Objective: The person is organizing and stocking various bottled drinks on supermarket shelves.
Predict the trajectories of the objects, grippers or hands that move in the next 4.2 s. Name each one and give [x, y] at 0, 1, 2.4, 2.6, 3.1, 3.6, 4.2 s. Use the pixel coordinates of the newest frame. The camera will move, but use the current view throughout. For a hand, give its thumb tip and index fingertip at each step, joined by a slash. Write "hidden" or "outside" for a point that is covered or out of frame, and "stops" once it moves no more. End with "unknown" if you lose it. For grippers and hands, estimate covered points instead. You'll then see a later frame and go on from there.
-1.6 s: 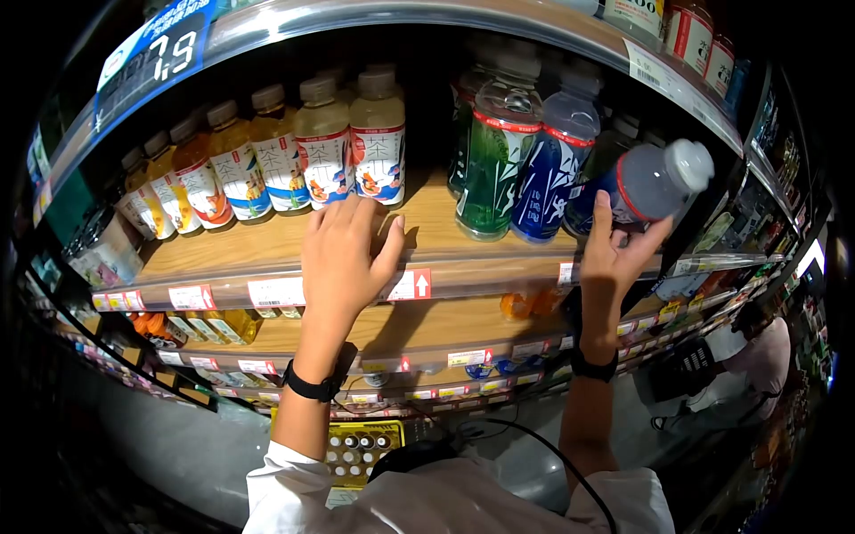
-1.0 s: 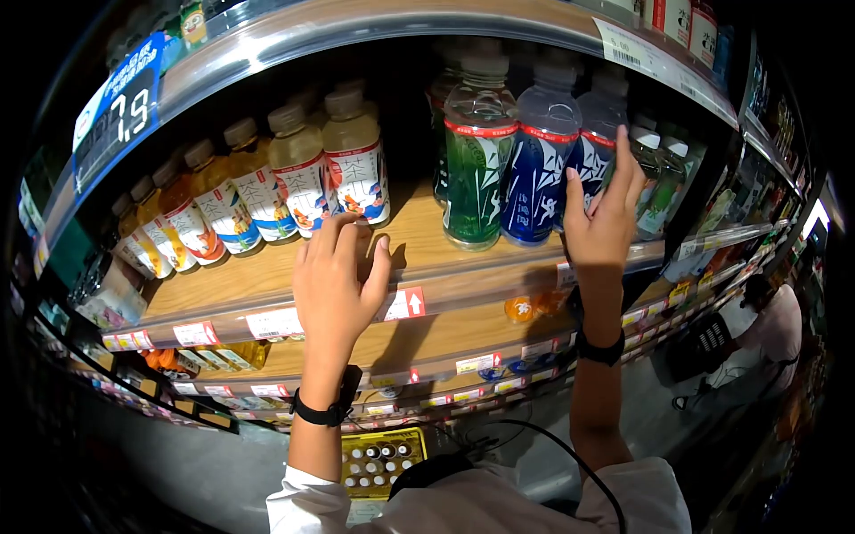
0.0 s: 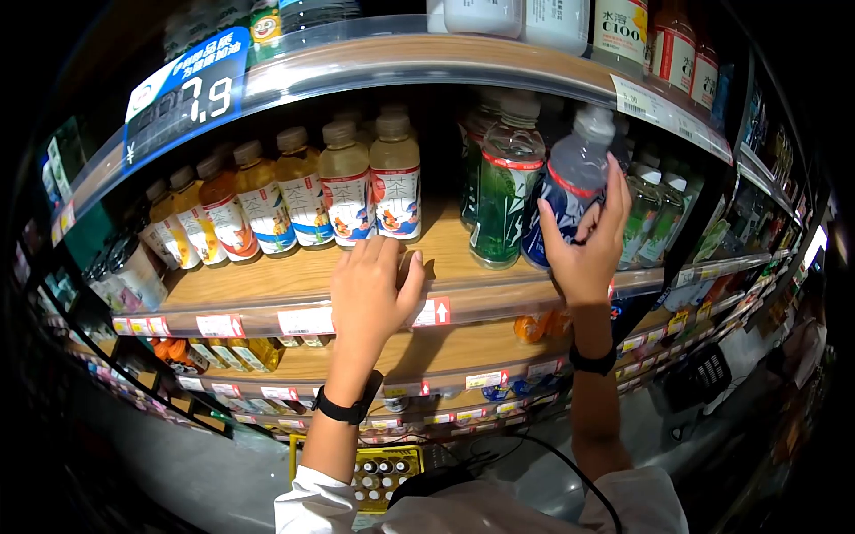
blue sports drink bottle: [570, 191] [448, 359] [585, 217] [564, 192] [559, 191] [554, 187] [554, 166]
left hand: [415, 254]/[398, 256] [427, 449]/[473, 391] [425, 272]/[400, 249] [427, 279]/[399, 263] [428, 280]/[401, 270] [431, 281]/[399, 276] [428, 280]/[395, 282]
right hand: [545, 202]/[605, 153] [458, 372]/[514, 269] [543, 231]/[598, 197] [542, 200]/[600, 170] [538, 226]/[593, 185] [535, 220]/[581, 193] [475, 212]/[545, 164]

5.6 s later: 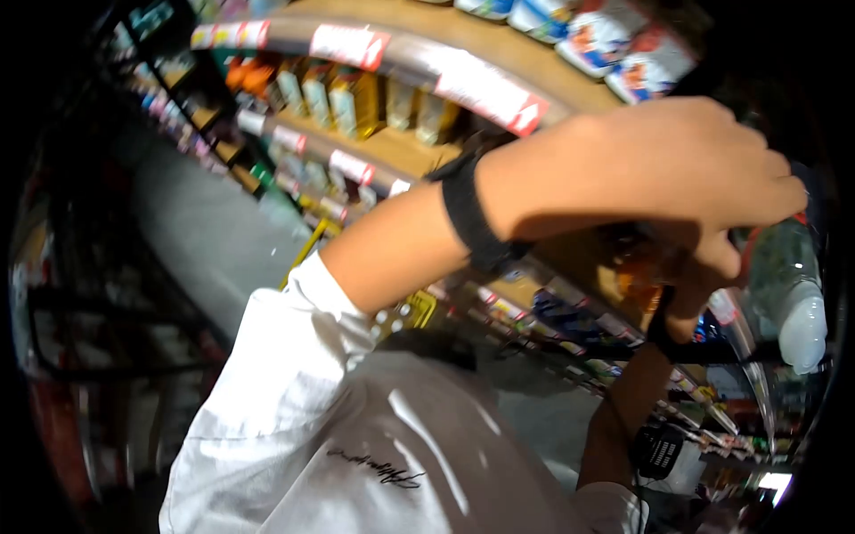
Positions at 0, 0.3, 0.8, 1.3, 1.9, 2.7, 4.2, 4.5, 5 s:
green sports drink bottle: [782, 274] [730, 196] [773, 219] [757, 177] [745, 169] stops
white vitamin water bottle with teal V: hidden hidden hidden hidden hidden hidden [532, 277] [517, 276] [551, 321]
left hand: [734, 261]/[759, 209] [656, 159]/[644, 106] [636, 154]/[617, 121] [648, 153]/[622, 119] [648, 155]/[626, 124] [646, 152]/[634, 111] [484, 237]/[530, 240] [496, 268]/[505, 262] [546, 316]/[554, 311]
right hand: [711, 202]/[745, 195] [733, 172]/[739, 180] [718, 166]/[768, 194] [723, 158]/[786, 201] [742, 176]/[810, 209] unknown

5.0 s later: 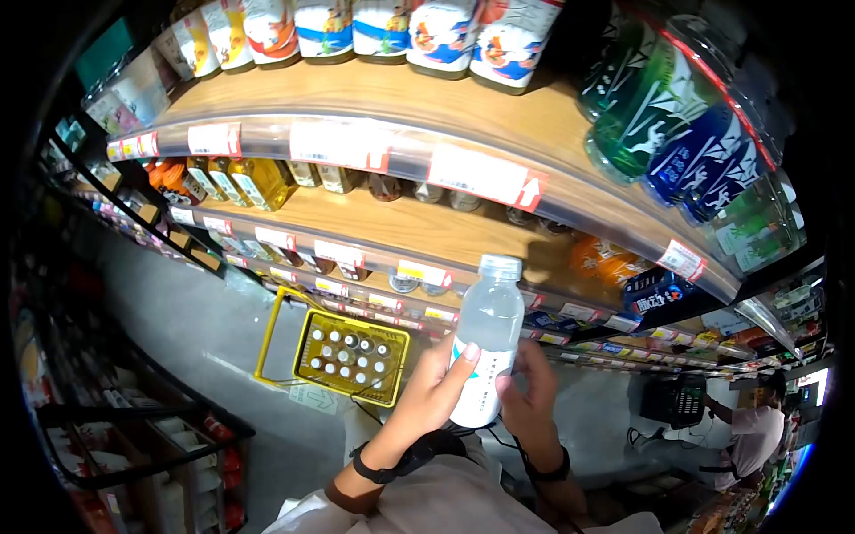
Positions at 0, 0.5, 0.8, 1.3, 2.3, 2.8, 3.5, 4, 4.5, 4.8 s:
white vitamin water bottle with teal V: [486, 342] [493, 354] [466, 357] [732, 383] hidden hidden hidden hidden hidden hidden
dark red vitamin water bottle with red V: hidden hidden hidden hidden hidden hidden hidden hidden [385, 460] [365, 415]
left hand: [473, 343]/[487, 331] [479, 374]/[488, 353] [450, 380]/[448, 350] [346, 254]/[344, 139] [402, 66]/[378, 42] [410, 70]/[379, 54] [405, 67]/[373, 61] [400, 69]/[373, 63] [352, 102]/[339, 52] [318, 473]/[388, 330]
right hand: [489, 370]/[501, 339] [498, 381]/[501, 350] [434, 402]/[470, 354] [597, 347]/[743, 263] unknown

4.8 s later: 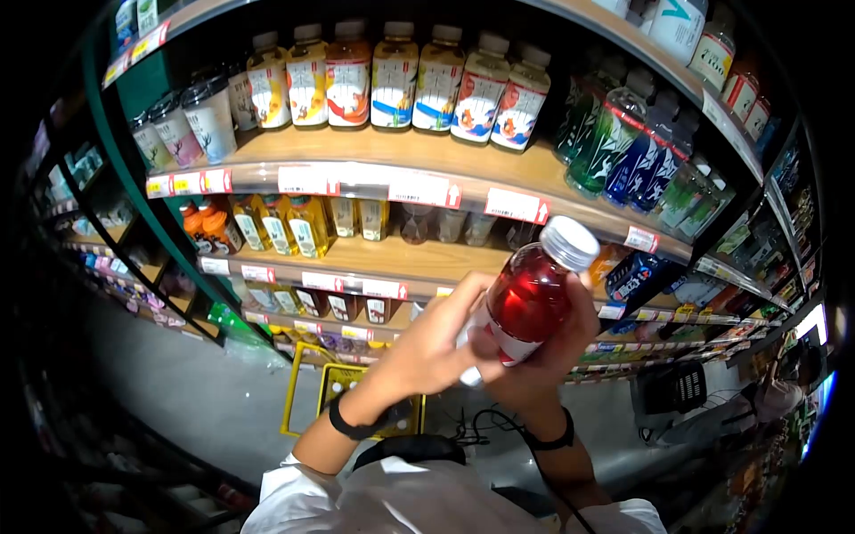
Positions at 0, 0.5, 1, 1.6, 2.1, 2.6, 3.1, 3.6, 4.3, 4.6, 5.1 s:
dark red vitamin water bottle with red V: [525, 302] [460, 352] [452, 360] [451, 363] [478, 347] outside outside outside outside outside outside
left hand: [511, 343]/[509, 274] [434, 375]/[445, 331] [432, 365]/[452, 339] [460, 386]/[442, 351] [495, 359]/[478, 324] [555, 56]/[556, 11] [677, 7]/outside outside outside outside [658, 11]/outside
right hand: [476, 331]/[574, 272] [521, 343]/[507, 290] [527, 319]/[501, 279] [443, 348]/[467, 305] [498, 334]/[503, 298] [568, 320]/[542, 313] [569, 348]/[551, 345] [558, 361]/[544, 349] [667, 264]/[679, 224] [745, 201]/[760, 177] [733, 85]/[768, 81]

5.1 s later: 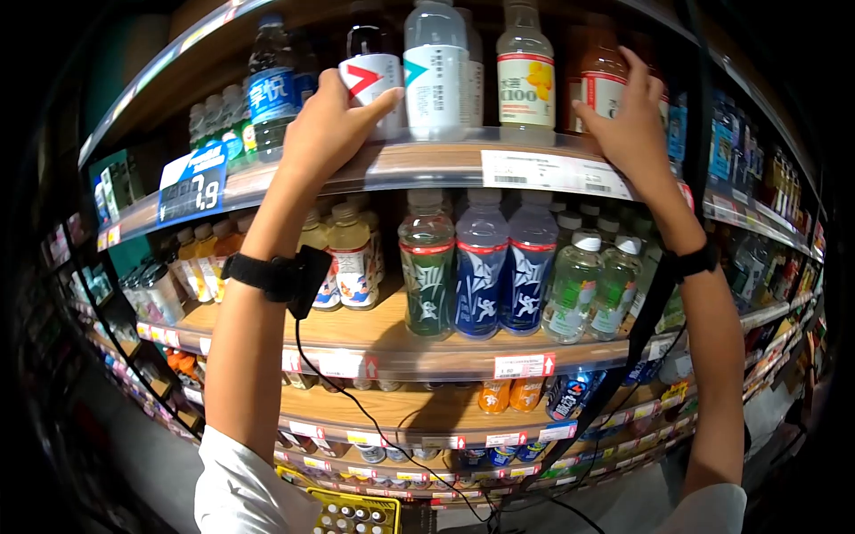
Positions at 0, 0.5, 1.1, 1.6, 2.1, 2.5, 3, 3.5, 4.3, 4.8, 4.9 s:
orange C100 juice bottle: [604, 77] [603, 78] [606, 79] [607, 80] [612, 76] [595, 70] [624, 59] [685, 87] [557, 231] [626, 164] [665, 119]
left hand: [399, 93]/[349, 90] [399, 94]/[344, 83] [403, 101]/[346, 87] [427, 113]/[345, 90] [422, 106]/[347, 89] [425, 103]/[345, 89] [418, 99]/[341, 79] [398, 93]/[329, 60] [493, 99]/[597, 125] [562, 61]/[590, 79] [493, 36]/[494, 30]
right hand: [583, 97]/[622, 45] [587, 97]/[622, 51] [592, 102]/[620, 58] [594, 100]/[620, 56] [597, 98]/[633, 51] [593, 105]/[610, 46] [604, 106]/[647, 56] [627, 115]/[727, 111] [536, 394]/[624, 144] [604, 269]/[640, 132] [621, 184]/[679, 99]

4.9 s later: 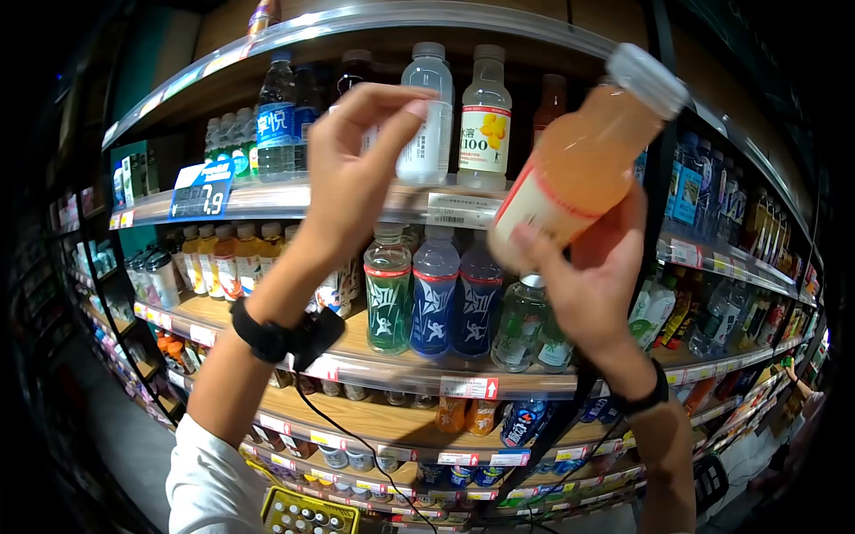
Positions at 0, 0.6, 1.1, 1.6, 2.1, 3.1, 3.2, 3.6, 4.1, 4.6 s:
dark red vitamin water bottle with red V: [354, 77] [355, 116] [351, 118] [351, 119] [349, 118] [346, 117] [346, 117] [348, 117] [336, 125] hidden
orange C100 juice bottle: [578, 167] [564, 123] [560, 124] [562, 124] [561, 127] stops
red C100 juice bottle: [590, 128] [590, 128] [590, 128] [590, 128] [590, 128] [589, 117] [588, 115] [577, 120] [553, 204] [420, 443]
left hand: [416, 109]/[425, 99] [362, 142]/[325, 102] [359, 141]/[325, 104] stops
right hand: [522, 227]/[596, 146] [539, 159]/[579, 103] [539, 148]/[573, 116] [533, 154]/[574, 133] [550, 163]/[586, 126] [589, 125]/[619, 98] [590, 126]/[620, 98] [575, 140]/[616, 96] [572, 167]/[632, 132] [417, 445]/[425, 392]

